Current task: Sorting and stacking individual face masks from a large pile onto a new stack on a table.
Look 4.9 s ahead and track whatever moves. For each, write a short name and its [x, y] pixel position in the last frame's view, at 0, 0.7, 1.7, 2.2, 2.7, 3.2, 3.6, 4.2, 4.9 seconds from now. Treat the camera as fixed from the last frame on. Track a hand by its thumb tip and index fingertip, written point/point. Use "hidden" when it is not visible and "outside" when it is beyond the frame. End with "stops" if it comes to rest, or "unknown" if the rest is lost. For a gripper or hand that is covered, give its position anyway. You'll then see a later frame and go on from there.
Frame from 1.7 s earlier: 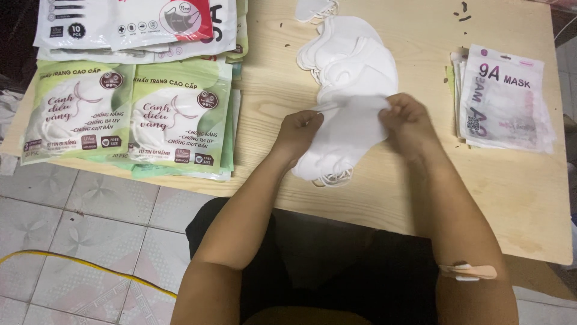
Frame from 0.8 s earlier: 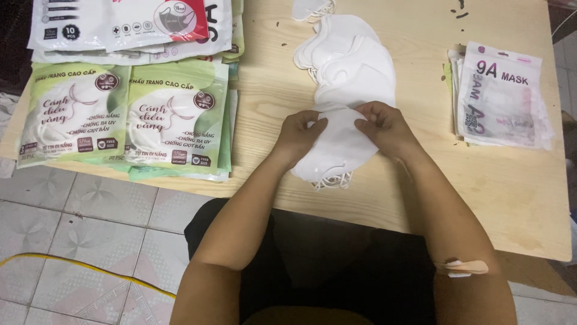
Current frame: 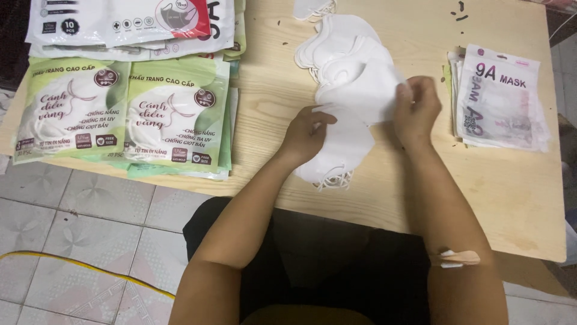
white face mask: [365, 92] [343, 142] hidden hidden hidden hidden hidden hidden hidden
white face mask: hidden [359, 87] [384, 79] [349, 129] [341, 135] hidden hidden hidden hidden
white face mask: hidden hidden hidden hidden [361, 84] [361, 84] [383, 83] [353, 125] [342, 135]
left hand: [323, 125]/[335, 120] [332, 109]/[328, 116] [319, 111]/[321, 108] [316, 107]/[326, 109] [322, 108]/[331, 105] [324, 109]/[331, 111] stops
right hand: [406, 84]/[409, 83] [366, 114]/[368, 109] [424, 73]/[429, 71] [370, 110]/[373, 105] [363, 110]/[362, 111] [374, 112]/[400, 87] [418, 76]/[429, 70] [380, 106]/[384, 99] [363, 117]/[366, 111]

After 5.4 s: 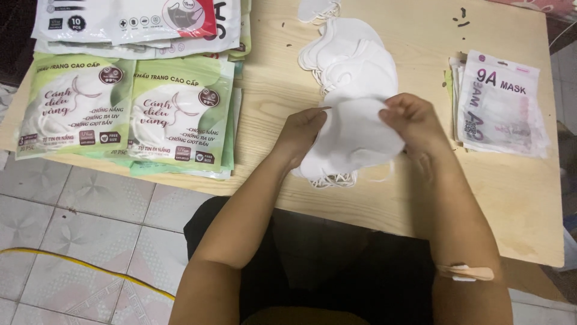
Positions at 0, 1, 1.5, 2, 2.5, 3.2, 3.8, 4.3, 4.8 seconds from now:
stack of white face masks: [328, 155] [339, 150] [333, 153] [333, 136] [299, 89] [350, 146] [345, 148] [341, 150] [335, 152]
white face mask: [364, 78] [374, 83] [353, 132] [338, 132] hidden hidden hidden hidden hidden
white face mask: hidden hidden hidden hidden hidden [366, 76] [366, 76] [396, 76] [350, 129]
left hand: [323, 114]/[329, 111] [329, 120]/[333, 118] [323, 115]/[327, 114] [322, 107]/[324, 102] [267, 76]/[271, 68] [328, 121]/[331, 118] [327, 123]/[330, 121] [323, 124]/[325, 122] [321, 113]/[326, 110]
right hand: [381, 113]/[384, 105] [400, 92]/[406, 88] [380, 115]/[380, 114] [378, 116]/[376, 119] [366, 118]/[371, 116] [367, 113]/[367, 107] [359, 111]/[355, 117] [445, 74]/[435, 75] [378, 112]/[376, 98]

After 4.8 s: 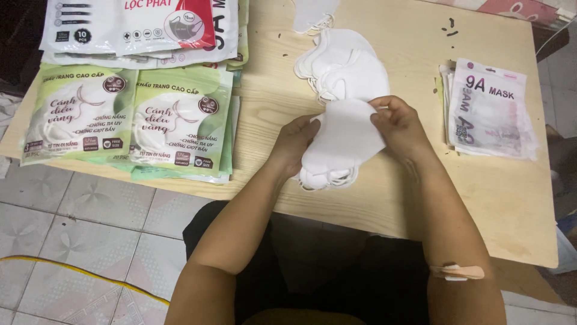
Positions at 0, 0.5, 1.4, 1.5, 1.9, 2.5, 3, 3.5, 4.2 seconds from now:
white face mask: [346, 135] [347, 145] [345, 150] [343, 150] [341, 149] hidden hidden hidden hidden
white face mask: hidden hidden hidden hidden [359, 83] [364, 86] [368, 108] [341, 146] hidden
left hand: [318, 121]/[323, 118] [325, 123]/[330, 119] [325, 125]/[328, 121] [325, 124]/[329, 120] [327, 127]/[329, 121] [321, 136]/[317, 113] [325, 129]/[331, 123] [330, 127]/[330, 127] [316, 127]/[319, 124]
right hand: [373, 119]/[371, 105] [369, 123]/[371, 116] [364, 127]/[366, 119] [363, 127]/[363, 121] [364, 124]/[362, 121] [376, 113]/[399, 90] [397, 107]/[399, 105] [362, 139]/[362, 136] [366, 123]/[366, 127]

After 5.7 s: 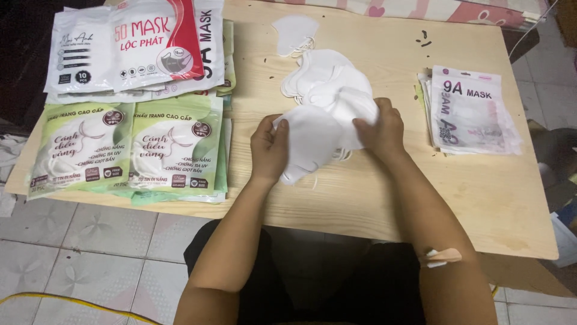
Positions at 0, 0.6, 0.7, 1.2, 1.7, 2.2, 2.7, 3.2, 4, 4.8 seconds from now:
stack of white face masks: [308, 141] [314, 143] [315, 143] [295, 128] [316, 158] [319, 161] [323, 161] [319, 161] [307, 158] [313, 160]
white face mask: [355, 116] [353, 115] [354, 115] [366, 113] [337, 152] [327, 157] [328, 158] [323, 159] hidden hidden
white face mask: hidden hidden hidden hidden hidden hidden hidden [349, 110] [354, 115] [320, 156]
left hand: [281, 123]/[286, 118] [291, 127]/[301, 122] [291, 127]/[301, 122] [271, 120]/[276, 112] [299, 132]/[311, 128] [309, 140]/[318, 137] [306, 140]/[315, 136] [307, 140]/[316, 137] [295, 137]/[302, 135] [299, 135]/[307, 135]
right hand: [358, 122]/[374, 104] [361, 120]/[370, 97] [362, 121]/[375, 98] [386, 106]/[394, 92] [355, 141]/[352, 125] [343, 141]/[343, 134] [338, 144]/[338, 140] [339, 138]/[337, 135] [377, 106]/[382, 104] [336, 139]/[336, 134]

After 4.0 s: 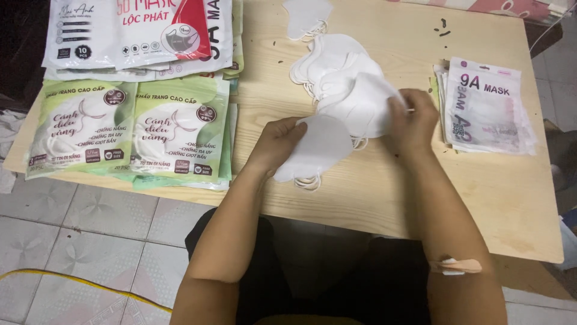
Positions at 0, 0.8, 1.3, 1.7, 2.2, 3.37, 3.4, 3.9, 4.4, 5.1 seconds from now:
white face mask: [368, 105] [329, 147] hidden hidden hidden hidden hidden hidden hidden hidden
white face mask: hidden hidden hidden hidden hidden [363, 105] [363, 105] [364, 104] [366, 103] [336, 138]
right hand: [393, 96]/[397, 94] [347, 130]/[347, 124] [381, 116]/[401, 97] [376, 120]/[395, 103] [398, 95]/[401, 94] [372, 119]/[394, 100] [372, 119]/[395, 101] [374, 121]/[394, 106] [389, 109]/[395, 107] [357, 121]/[356, 122]

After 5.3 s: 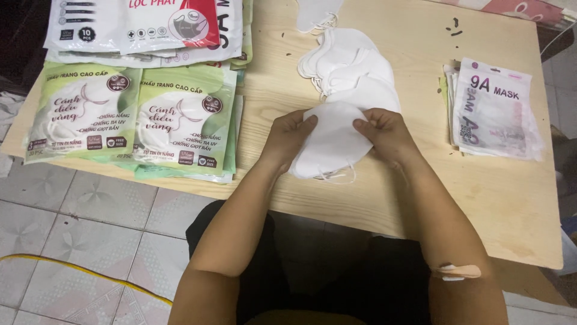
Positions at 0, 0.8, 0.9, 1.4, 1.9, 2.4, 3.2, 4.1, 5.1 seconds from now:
white face mask: hidden [369, 101] [370, 101] [395, 88] [343, 128] [329, 136] hidden hidden hidden
white face mask: hidden hidden hidden hidden hidden hidden [371, 103] [335, 134] hidden
right hand: [355, 122]/[353, 122] [379, 120]/[403, 99] [380, 119]/[401, 98] [430, 85]/[435, 84] [369, 116]/[373, 112] [356, 121]/[354, 119] [388, 112]/[399, 109] [361, 117]/[362, 119] [393, 109]/[403, 105]

